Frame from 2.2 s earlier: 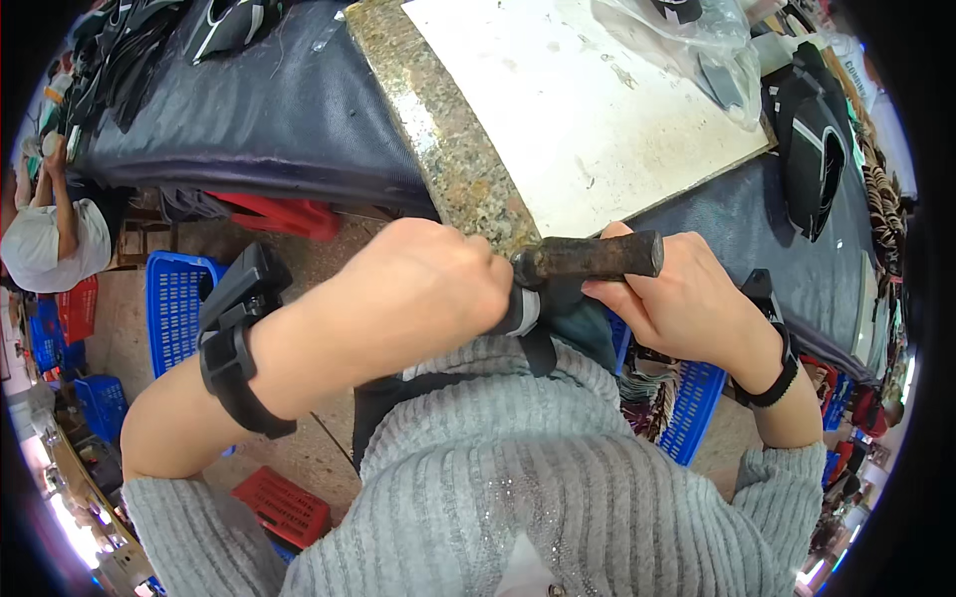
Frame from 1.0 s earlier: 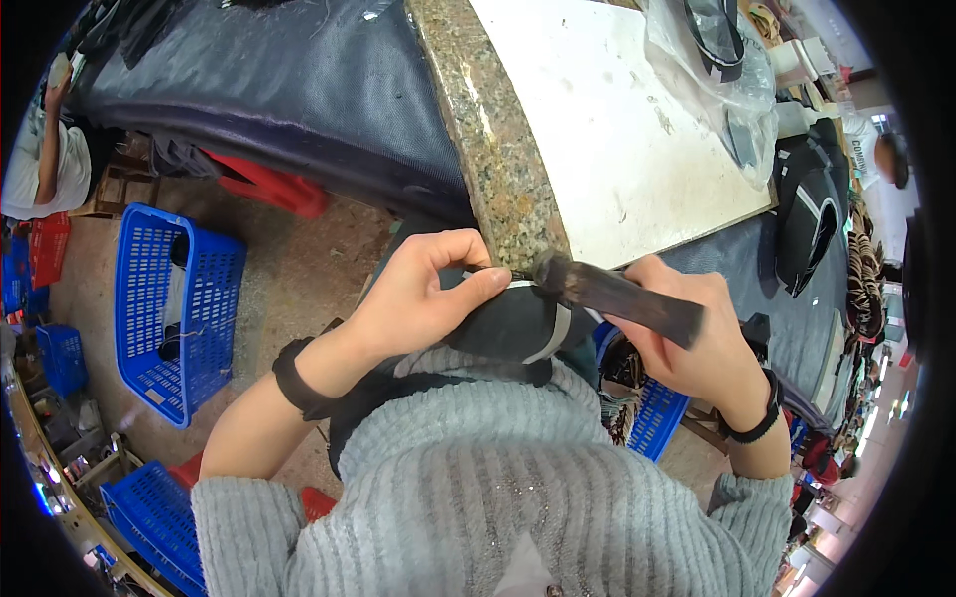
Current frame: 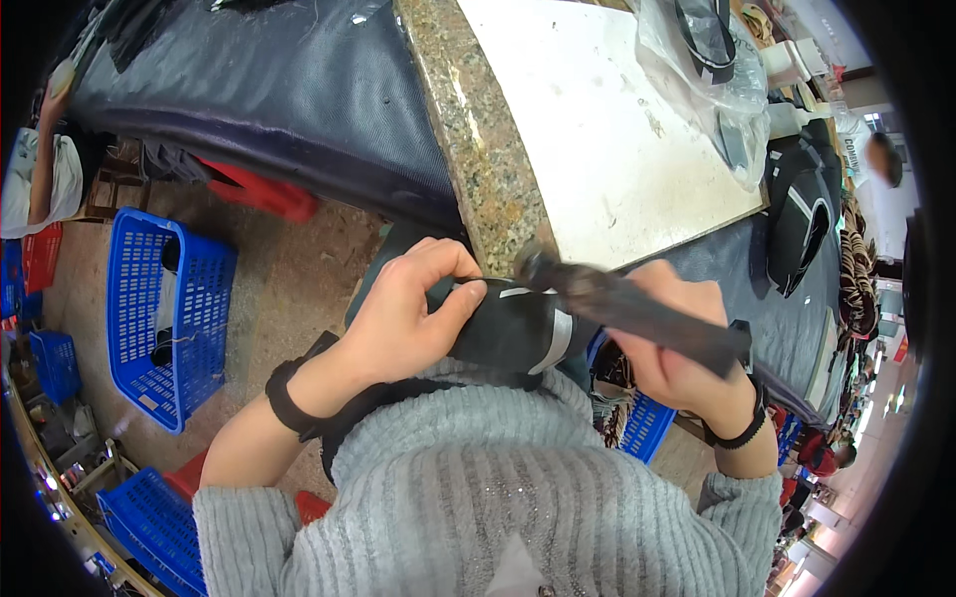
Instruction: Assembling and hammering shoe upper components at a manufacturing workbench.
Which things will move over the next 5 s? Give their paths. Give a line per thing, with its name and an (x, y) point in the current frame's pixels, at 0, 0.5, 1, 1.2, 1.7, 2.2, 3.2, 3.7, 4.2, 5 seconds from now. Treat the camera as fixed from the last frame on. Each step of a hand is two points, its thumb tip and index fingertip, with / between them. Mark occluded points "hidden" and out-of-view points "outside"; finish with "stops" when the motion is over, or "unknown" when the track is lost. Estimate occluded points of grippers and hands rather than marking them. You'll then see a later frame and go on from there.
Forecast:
hammer with wooden handle: (635, 310) (623, 313) (709, 210) (678, 101) (695, 124) stops
black shoe upper with grey trim: (511, 325) (507, 338) (410, 366) (170, 266) (390, 93) (503, 239) (529, 273) (553, 283) (637, 130) (630, 202)
left hand: (477, 288)/(465, 287) (468, 300)/(466, 296) (305, 297)/(300, 300) unknown
right hand: (599, 334)/(611, 297) (616, 342)/(623, 324) (680, 239)/(685, 229) (664, 119)/(680, 120) (614, 119)/(556, 108) (571, 177)/(521, 162) (599, 169)/(566, 178) (629, 137)/(578, 164) (694, 88)/(653, 54) (696, 119)/(690, 116)

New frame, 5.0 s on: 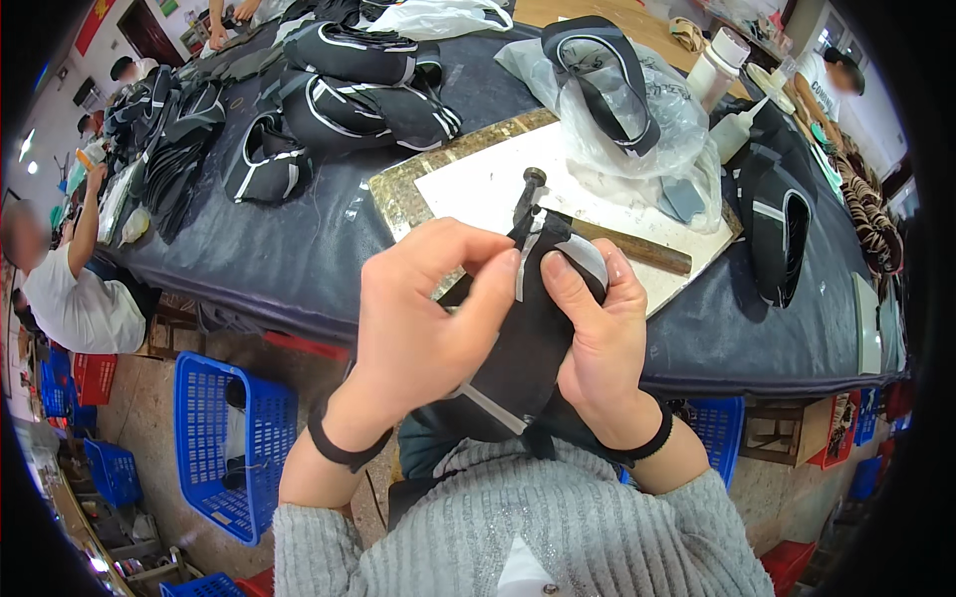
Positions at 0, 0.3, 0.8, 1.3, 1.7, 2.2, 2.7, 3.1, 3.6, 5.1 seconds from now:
black shoe upper with grey trim: (520, 343) (515, 345) (526, 339) (497, 402) (499, 396) (467, 244) (505, 308) (537, 345) (533, 344) (757, 286)
left hand: (508, 266)/(500, 256) (504, 252)/(509, 267) (514, 258)/(513, 276) (542, 333)/(542, 333) (523, 361)/(521, 361) (492, 285)/(486, 253) (476, 244)/(480, 186) (506, 263)/(512, 267) (518, 276)/(518, 284) (758, 234)/(722, 223)
right hand: (559, 263)/(560, 258) (559, 257)/(558, 260) (559, 261)/(558, 267) (565, 324)/(548, 310) (553, 341)/(547, 341) (577, 249)/(585, 186) (514, 259)/(512, 272) (535, 245)/(528, 255) (557, 227)/(542, 242) (772, 336)/(762, 349)

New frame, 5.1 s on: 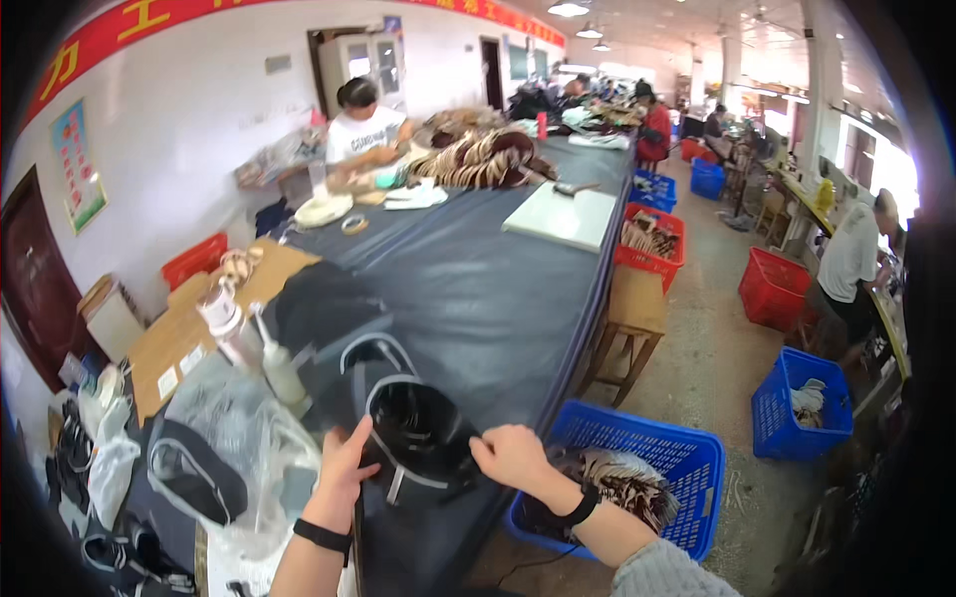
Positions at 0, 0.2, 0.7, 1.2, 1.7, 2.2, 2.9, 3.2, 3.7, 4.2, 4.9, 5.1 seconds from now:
black shoe upper with grey trim: (418, 440) (420, 424) (390, 401) (379, 398) stops
left hand: (370, 417)/(357, 426) (364, 415)/(356, 411) (334, 382)/(327, 388) (307, 466)/(305, 447) unknown
right hand: (476, 442)/(489, 449) (511, 427)/(521, 436) (447, 406)/(462, 389) (456, 395)/(452, 378) (386, 440)/(375, 402) (278, 546)/(260, 520) outside outside outside outside unknown

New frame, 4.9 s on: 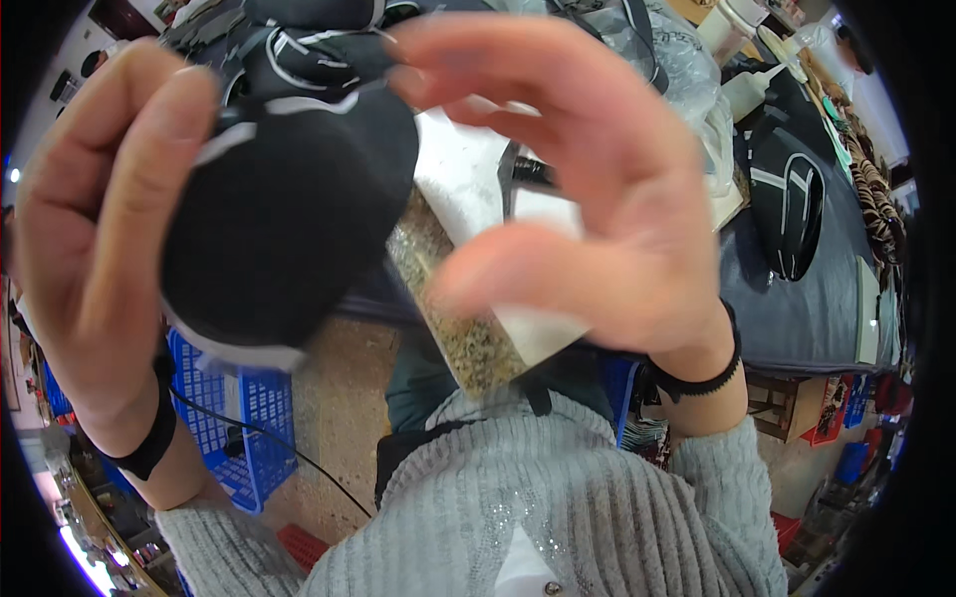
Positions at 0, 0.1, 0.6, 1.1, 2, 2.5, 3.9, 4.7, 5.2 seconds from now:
black shoe upper with grey trim: (284, 224) (364, 261) (441, 248) (457, 255) (281, 407) (452, 504) (495, 402) (503, 399) (507, 389)
left hand: (222, 109)/(236, 142) (304, 148)/(287, 194) (372, 252)/(384, 233) (383, 281)/(381, 272) (167, 437)/(179, 452) (444, 471)/(438, 467) (471, 404)/(480, 377) (487, 371)/(494, 368) (490, 356)/(490, 357)
right hand: (447, 278)/(410, 125) (376, 286)/(380, 134) (460, 280)/(429, 259) (473, 310)/(443, 293) (318, 538)/(328, 529) (464, 475)/(469, 473) (518, 393)/(517, 372) (519, 393)/(517, 370) (531, 369)/(537, 359)

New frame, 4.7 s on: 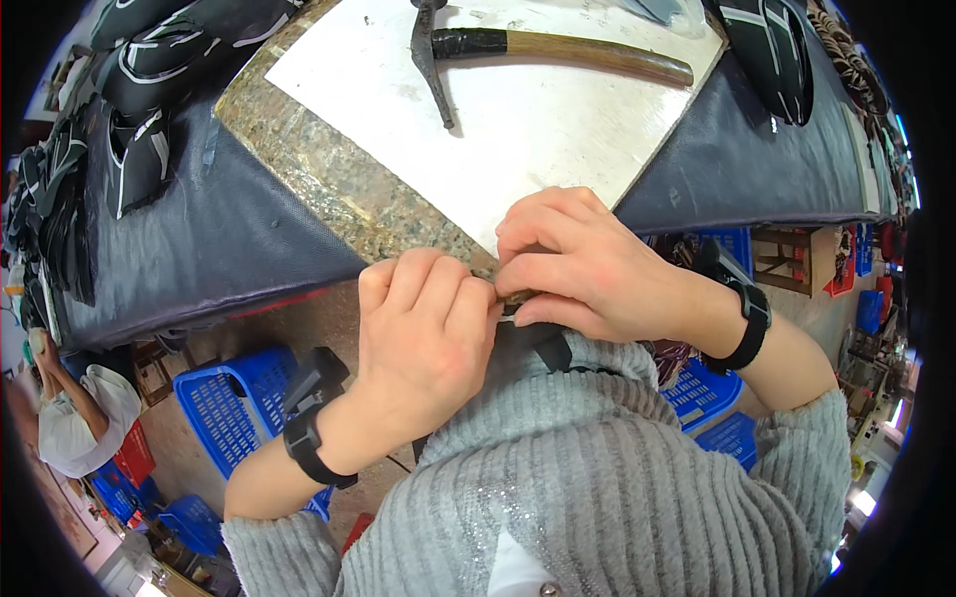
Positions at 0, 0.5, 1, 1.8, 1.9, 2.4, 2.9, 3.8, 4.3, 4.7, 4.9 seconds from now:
black shoe upper with grey trim: (511, 336) (513, 325) (497, 327) (618, 321) (622, 332) (603, 335) (602, 343) (591, 338) (591, 336) (590, 330) (582, 334)
left hand: (479, 308)/(485, 303) (474, 290)/(474, 291) (472, 270)/(465, 283) (585, 294)/(583, 296) (583, 318)/(580, 306) (518, 379)/(526, 362) (517, 367)/(514, 363) (523, 348)/(521, 342) (524, 353)/(526, 339) (518, 326)/(514, 329) (512, 330)/(510, 329)
right hand: (528, 323)/(515, 295) (533, 289)/(538, 275) (512, 284)/(513, 275) (610, 347)/(585, 285) (615, 333)/(593, 292) (569, 365)/(562, 354) (574, 353)/(568, 342) (565, 354)/(561, 343) (568, 345)/(562, 330) (560, 335)/(562, 321) (556, 336)/(559, 322)

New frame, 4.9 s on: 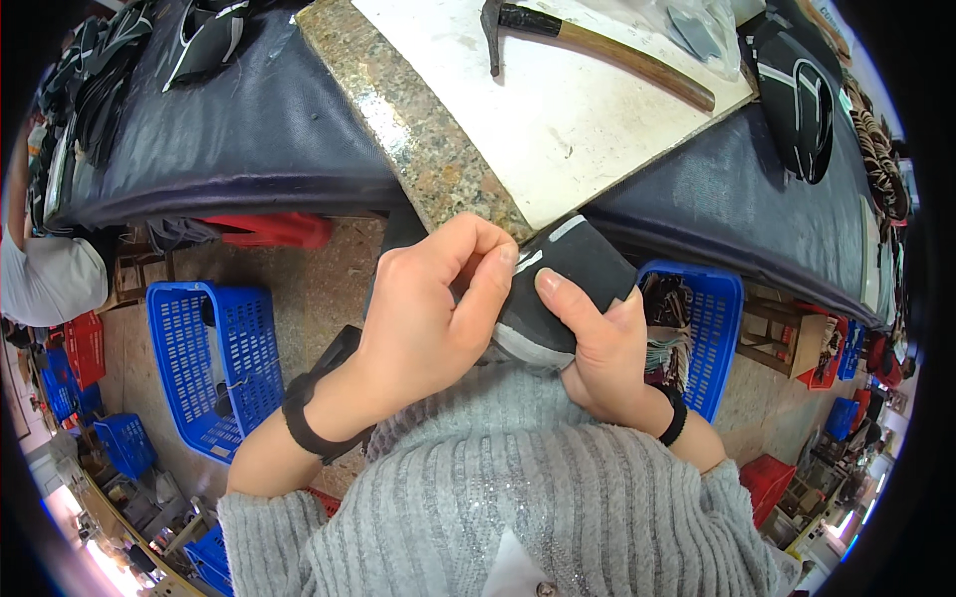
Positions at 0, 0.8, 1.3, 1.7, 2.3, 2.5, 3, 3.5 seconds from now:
black shoe upper with grey trim: (568, 281) (487, 288) (479, 280) (485, 279) (478, 282) (479, 278) (500, 265) (478, 280)
left hand: (502, 258)/(500, 259) (458, 239)/(468, 233) (432, 258)/(457, 239) (430, 284)/(451, 251) (436, 276)/(444, 249) (420, 284)/(445, 255) (434, 274)/(459, 242) (434, 260)/(449, 235)
right hand: (542, 277)/(548, 265) (511, 268)/(517, 245) (511, 270)/(500, 239) (516, 273)/(491, 246) (542, 270)/(494, 255) (541, 268)/(493, 254) (553, 259)/(503, 241) (541, 268)/(493, 246)

